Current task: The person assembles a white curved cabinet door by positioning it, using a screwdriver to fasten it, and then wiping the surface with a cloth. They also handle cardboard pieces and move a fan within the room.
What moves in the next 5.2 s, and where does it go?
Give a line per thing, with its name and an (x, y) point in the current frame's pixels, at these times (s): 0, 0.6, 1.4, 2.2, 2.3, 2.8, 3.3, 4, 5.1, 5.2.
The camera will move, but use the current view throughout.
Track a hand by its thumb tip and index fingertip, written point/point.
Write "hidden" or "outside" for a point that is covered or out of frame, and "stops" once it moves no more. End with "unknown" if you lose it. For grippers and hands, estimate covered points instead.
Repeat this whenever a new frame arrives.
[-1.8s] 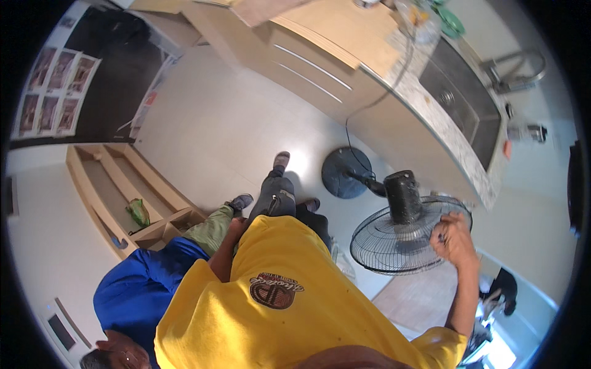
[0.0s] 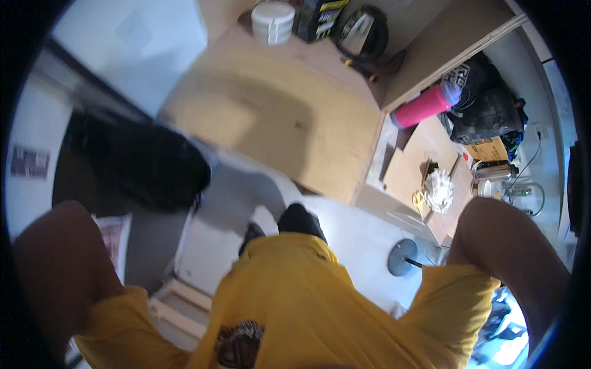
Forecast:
adhesive tin can with red top: (319, 18) (319, 18) (334, 11) (346, 26) stops
round white lunch box: (272, 22) (272, 22) (272, 22) (272, 22) (272, 22) (289, 33) (280, 26) (428, 189) (478, 226) (478, 226)

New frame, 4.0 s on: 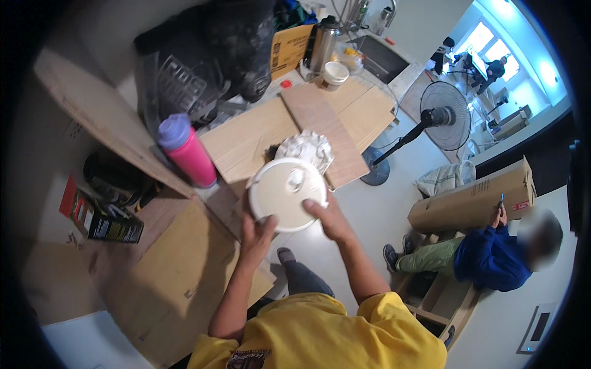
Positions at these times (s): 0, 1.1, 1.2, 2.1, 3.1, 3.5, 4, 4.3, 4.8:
round white lunch box: (287, 195) (366, 103) stops
notched wood laminate sheet: (175, 281) (175, 281) (175, 281) (163, 318) (173, 290) (173, 291) (139, 338) (252, 304) (279, 312)
left hand: (272, 218)/(248, 196) (254, 322)/(253, 320) (257, 329)/(256, 327) (272, 355)/(265, 352) (270, 344)/(266, 339) (255, 345)/(255, 339) (215, 361)/(215, 343) (249, 360)/(249, 342) (255, 361)/(249, 349)
right hand: (303, 204)/(306, 175) (334, 193)/(330, 180) (284, 275)/(268, 255) (197, 314)/(188, 311) (256, 264)/(264, 250) (251, 255)/(256, 254) (285, 349)/(271, 315) (353, 279)/(352, 274) (371, 274)/(368, 265)

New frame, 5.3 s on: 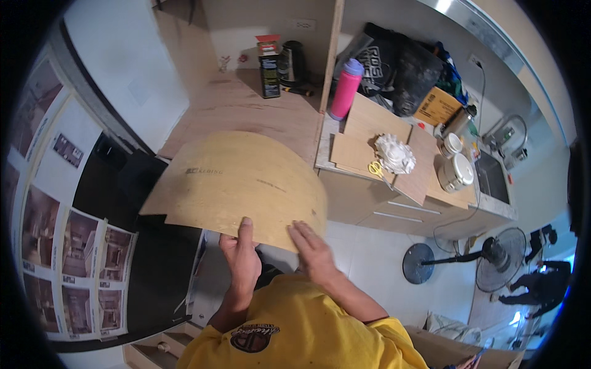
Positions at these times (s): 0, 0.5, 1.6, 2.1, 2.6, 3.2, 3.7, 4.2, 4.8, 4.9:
notched wood laminate sheet: (240, 184) (238, 148) (142, 96) (142, 60) (225, 66) (264, 73) (246, 70) (243, 53) (232, 37) (231, 36)
left hand: (252, 223)/(245, 208) (152, 197)/(154, 187) (105, 137)/(101, 135) (116, 61)/(110, 61) (214, 87)/(212, 63) (203, 143)/(200, 128) (203, 133)/(200, 120) (207, 125)/(203, 112) (206, 110)/(203, 100) (206, 110)/(204, 99)
right hand: (293, 249)/(291, 223) (313, 139)/(297, 118) (178, 222)/(188, 175) (168, 158)/(189, 134) (231, 104)/(236, 100) (265, 94)/(272, 82) (272, 62)/(276, 56) (280, 38)/(291, 30) (241, 18)/(253, 11) (242, 17)/(251, 11)

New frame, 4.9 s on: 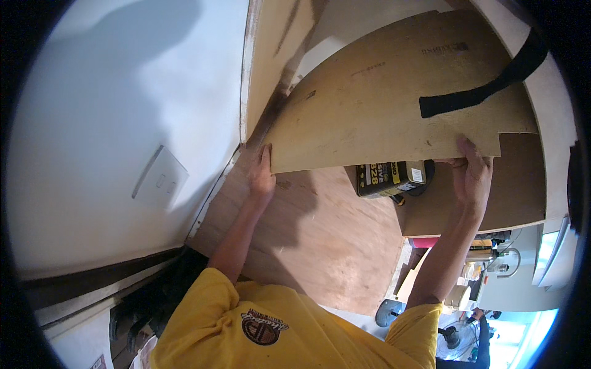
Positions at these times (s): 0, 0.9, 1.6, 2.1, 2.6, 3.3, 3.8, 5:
notched wood laminate sheet: (392, 103) (398, 97) (336, 87) (320, 87) (307, 140) (313, 122) (309, 115) (428, 132)
left hand: (267, 165)/(268, 145) (263, 150)/(263, 125) (253, 135)/(248, 131) (245, 133)/(239, 126) (245, 153)/(237, 149) (251, 159)/(241, 154) (247, 138)/(238, 134) (331, 202)/(339, 153)
right hand: (462, 140)/(467, 124) (447, 113)/(446, 105) (473, 97)/(457, 63) (458, 97)/(455, 70) (424, 75)/(432, 48) (439, 105)/(439, 81) (444, 104)/(448, 87) (439, 152)/(458, 121)

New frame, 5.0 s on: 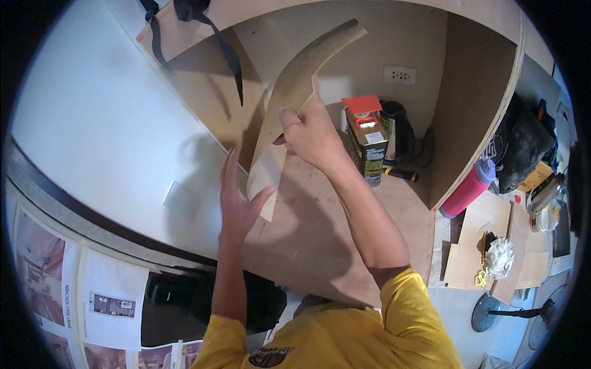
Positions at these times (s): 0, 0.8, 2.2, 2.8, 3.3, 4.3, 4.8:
notched wood laminate sheet: (284, 101) (247, 126) (216, 105) (226, 91) (231, 86) (212, 94) (218, 93)
left hand: (268, 188)/(236, 153) (222, 123)/(218, 123) (203, 119)/(195, 123) (216, 98)/(210, 101) (224, 92)/(217, 96) (215, 95)/(208, 97) (211, 94)/(207, 93)
right hand: (281, 108)/(298, 73) (244, 213)/(262, 184) (250, 211)/(253, 186) (253, 191)/(258, 168) (254, 183)/(259, 162) (248, 186)/(255, 163) (249, 188)/(260, 162)

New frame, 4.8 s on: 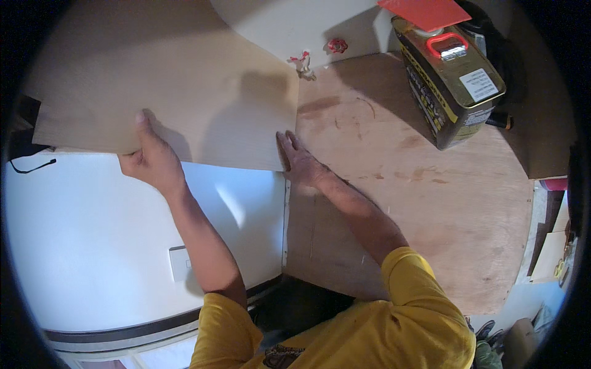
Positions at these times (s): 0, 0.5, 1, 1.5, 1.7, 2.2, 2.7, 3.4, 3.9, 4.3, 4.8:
notched wood laminate sheet: (166, 88) (164, 85) (154, 69) (145, 80) (143, 92) (145, 84) (137, 76) (133, 88) (132, 97) (144, 85) (215, 96)
left hand: (139, 114)/(137, 112) (138, 115)/(137, 114) (140, 114)/(140, 112) (135, 122)/(136, 122) (135, 124)/(136, 124) (134, 126)/(134, 128) (143, 124)/(140, 123) (134, 129)/(141, 130) (132, 130)/(136, 131) (136, 128)/(130, 129) (151, 93)/(141, 107)
right hand: (283, 174)/(284, 133) (286, 175)/(286, 139) (274, 114)/(271, 96) (252, 62)/(247, 43) (251, 61)/(248, 46) (202, 18)/(195, 10) (180, 3)/(168, 4) (148, 8)/(144, 4) (131, 20)/(127, 11) (120, 27)/(123, 15) (400, 265)/(400, 253)

